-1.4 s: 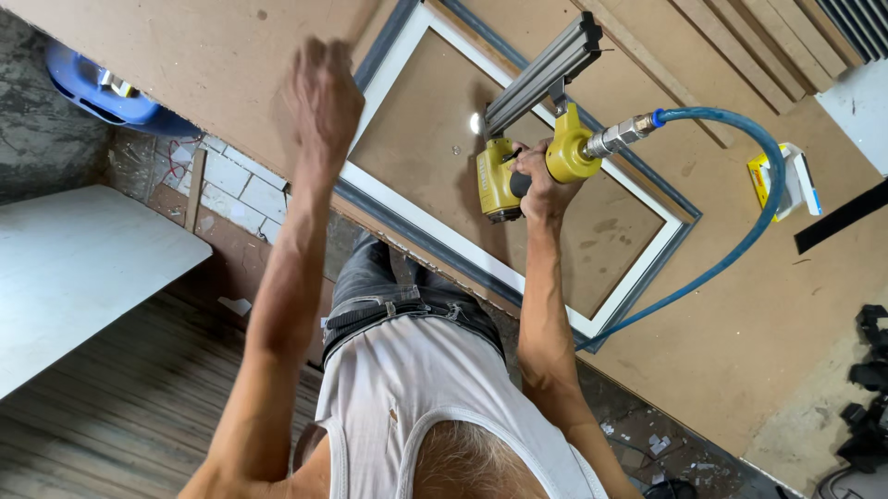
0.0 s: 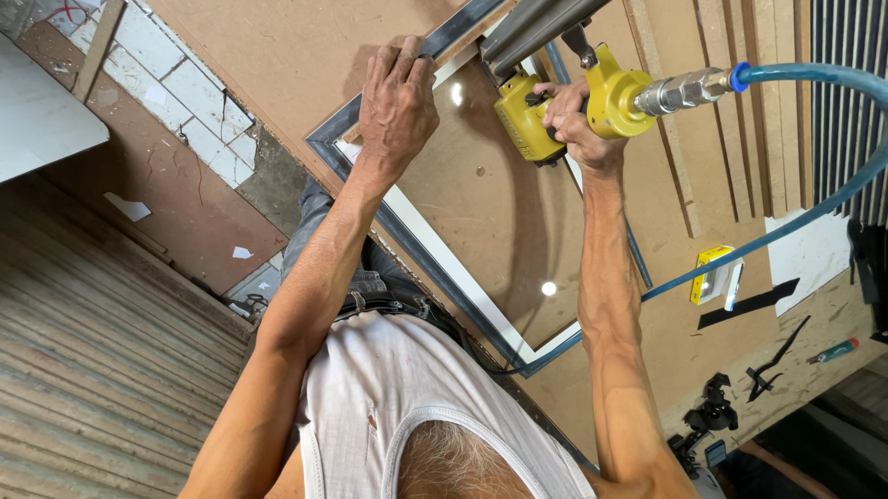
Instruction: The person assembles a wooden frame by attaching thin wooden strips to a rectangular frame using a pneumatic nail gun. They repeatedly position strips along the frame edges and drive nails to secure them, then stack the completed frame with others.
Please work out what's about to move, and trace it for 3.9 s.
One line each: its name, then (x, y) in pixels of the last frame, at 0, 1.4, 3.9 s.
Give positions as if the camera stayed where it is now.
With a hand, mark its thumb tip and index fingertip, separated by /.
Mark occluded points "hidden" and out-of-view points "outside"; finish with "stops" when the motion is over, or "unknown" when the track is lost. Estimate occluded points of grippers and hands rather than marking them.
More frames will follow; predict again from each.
yellow pneumatic nail gun with blue hose: (562, 90) (482, 148) (584, 393)
short thin wooden strip: (423, 72) (407, 100) (592, 278)
left hand: (423, 73)/(425, 63) (376, 113)/(377, 101) (643, 37)/(648, 54)
right hand: (563, 121)/(571, 115) (488, 189)/(492, 183) (580, 401)/(587, 404)

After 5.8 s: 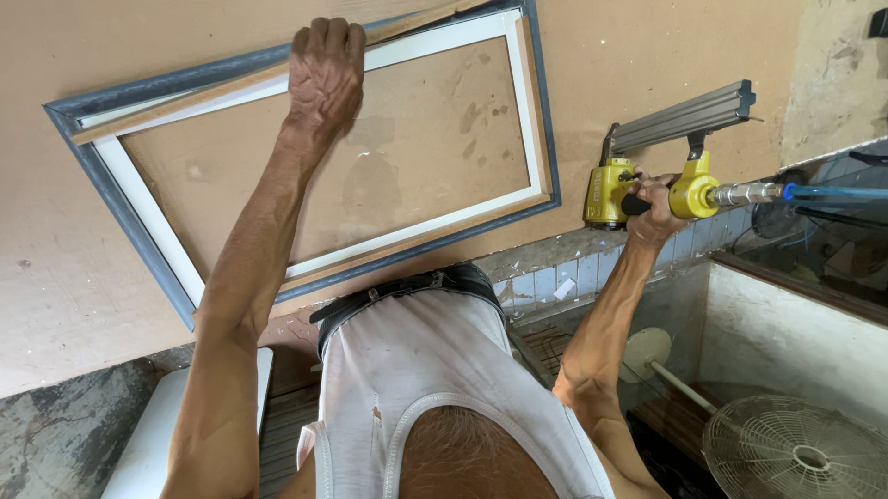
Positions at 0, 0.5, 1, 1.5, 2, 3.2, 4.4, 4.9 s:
yellow pneumatic nail gun with blue hose: (648, 169) (647, 164) (647, 166) (641, 146) (540, 89) (422, 111) (290, 153) (308, 165)
long thin wooden strip: (298, 72) (306, 79) (301, 68) (300, 72) (286, 76) (275, 76) (288, 71) (300, 71)
left hand: (339, 54)/(347, 39) (372, 65)/(362, 48) (363, 52)/(379, 42) (406, 49)/(405, 38) (409, 48)/(406, 40) (307, 73)/(303, 71) (205, 102)/(206, 87) (220, 110)/(228, 99)
right hand: (656, 186)/(662, 181) (656, 182)/(658, 181) (655, 186)/(667, 176) (644, 173)/(668, 153) (549, 102)/(558, 95) (431, 134)/(435, 120) (300, 173)/(303, 160) (321, 188)/(324, 166)

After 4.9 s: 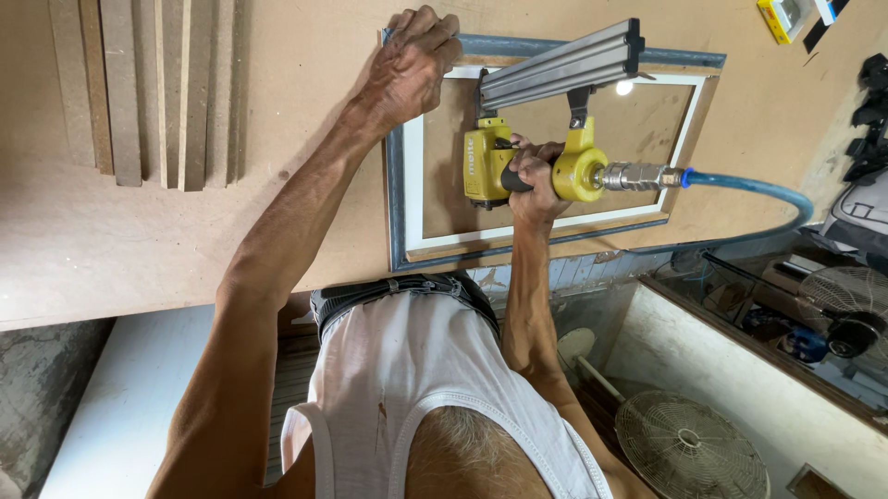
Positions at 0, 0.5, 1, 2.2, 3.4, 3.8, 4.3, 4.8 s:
yellow pneumatic nail gun with blue hose: (527, 141) (574, 149) (570, 134) (517, 85) (491, 154) (482, 171) (497, 170) (624, 200)
blue-grey glazed frame with white border: (548, 155) (548, 155) (548, 155) (548, 155) (548, 155) (548, 155) (548, 155) (530, 164)
long thin wooden strip: (576, 65) (567, 44) stops
short thin wooden strip: hidden hidden hidden (393, 142) (399, 158) (394, 169) (395, 152) hidden
left hand: (438, 60)/(453, 54) (243, 41)/(219, 14) unknown
right hand: (529, 164)/(547, 147) (579, 161)/(595, 146) (563, 131)/(572, 119) (522, 85)/(530, 85) (508, 146)/(515, 146) (500, 160)/(504, 157) (517, 162)/(520, 158) (637, 202)/(642, 191)

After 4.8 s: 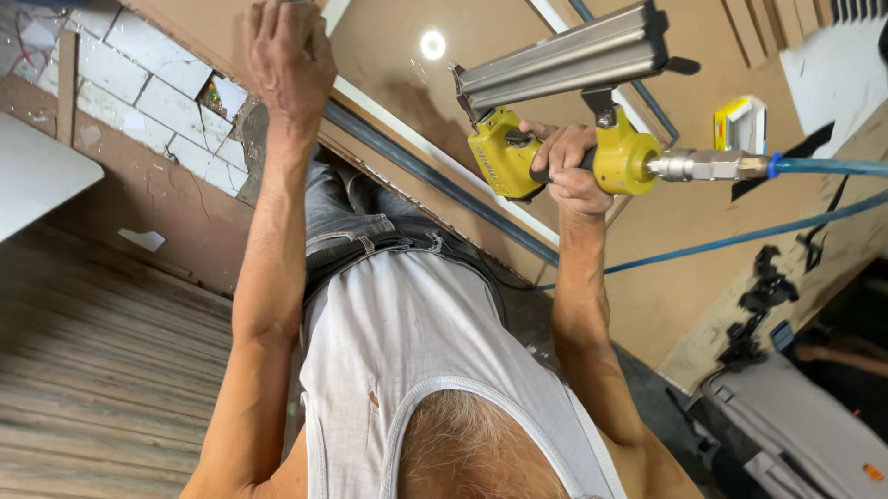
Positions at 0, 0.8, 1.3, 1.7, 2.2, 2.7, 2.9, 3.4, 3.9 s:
yellow pneumatic nail gun with blue hose: (555, 132) (659, 290) (643, 294) (650, 300) (623, 293) (620, 290) (633, 284) stops
blue-grey glazed frame with white border: (479, 83) (469, 111) (509, 115) (501, 97) (455, 63) (460, 66) (462, 68) outside hidden
left hand: (308, 23)/(306, 11) outside outside outside outside outside outside outside unknown
right hand: (562, 178)/(572, 168) (658, 302)/(674, 298) (640, 310)/(634, 313) (659, 313)/(654, 318) (632, 312)/(625, 317) (621, 305)/(604, 291) (517, 291)/(495, 290) (467, 168)/(486, 138) unknown

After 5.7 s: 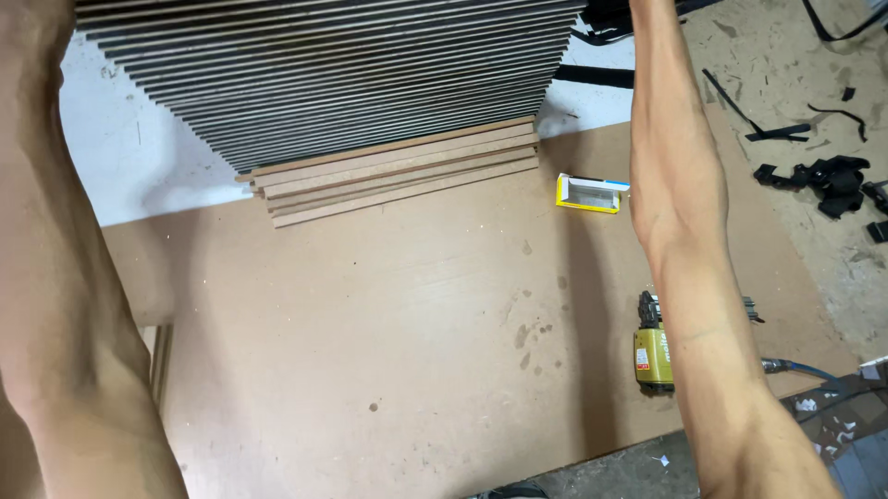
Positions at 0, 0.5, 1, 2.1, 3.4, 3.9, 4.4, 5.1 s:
yellow pneumatic nail gun with blue hose: (669, 347) (669, 347) (669, 347) (634, 343) (648, 350) (664, 408) outside (616, 395)
blue-grey glazed frame with white border: hidden (355, 128) (398, 380) (403, 387) stops
long thin wooden strip: hidden hidden hidden (420, 212) (386, 214) (366, 306) (385, 328) (394, 319)
left hand: (96, 53)/(88, 51) (110, 204)/(85, 206) (235, 461)/(222, 490) (430, 354)/(422, 351) (381, 217)/(379, 210) (327, 319)/(328, 314) (356, 332)/(356, 328) (411, 309)/(415, 303)

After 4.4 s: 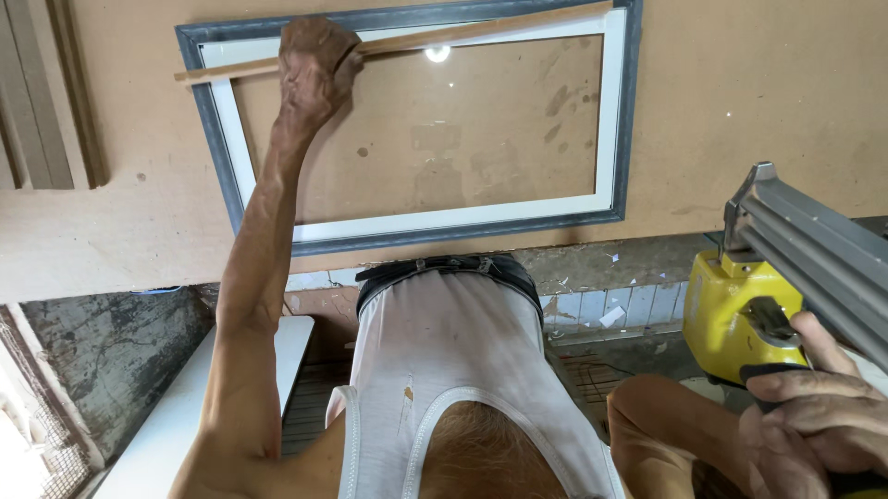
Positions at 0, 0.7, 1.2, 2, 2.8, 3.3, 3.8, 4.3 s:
yellow pneumatic nail gun with blue hose: (791, 326) (660, 178) (658, 126) (609, 101) (571, 106) (517, 100) (473, 120) (379, 105)
long thin wooden strip: (395, 44) (408, 33) (398, 36) (377, 49) (382, 50) (388, 47) (397, 41) (414, 35)
left hand: (353, 55)/(352, 47) (427, 33)/(435, 24) (418, 51)/(433, 40) (463, 51)/(468, 45) (467, 51)/(468, 44) (420, 45)/(422, 49) (398, 49)/(398, 39) (320, 54)/(327, 46)
right hand: (788, 392)/(794, 406) (654, 207)/(667, 211) (661, 147)/(673, 148) (615, 113)/(623, 112) (573, 126)/(581, 127) (521, 120)/(531, 109) (473, 139)/(483, 126) (380, 121)/(388, 112)

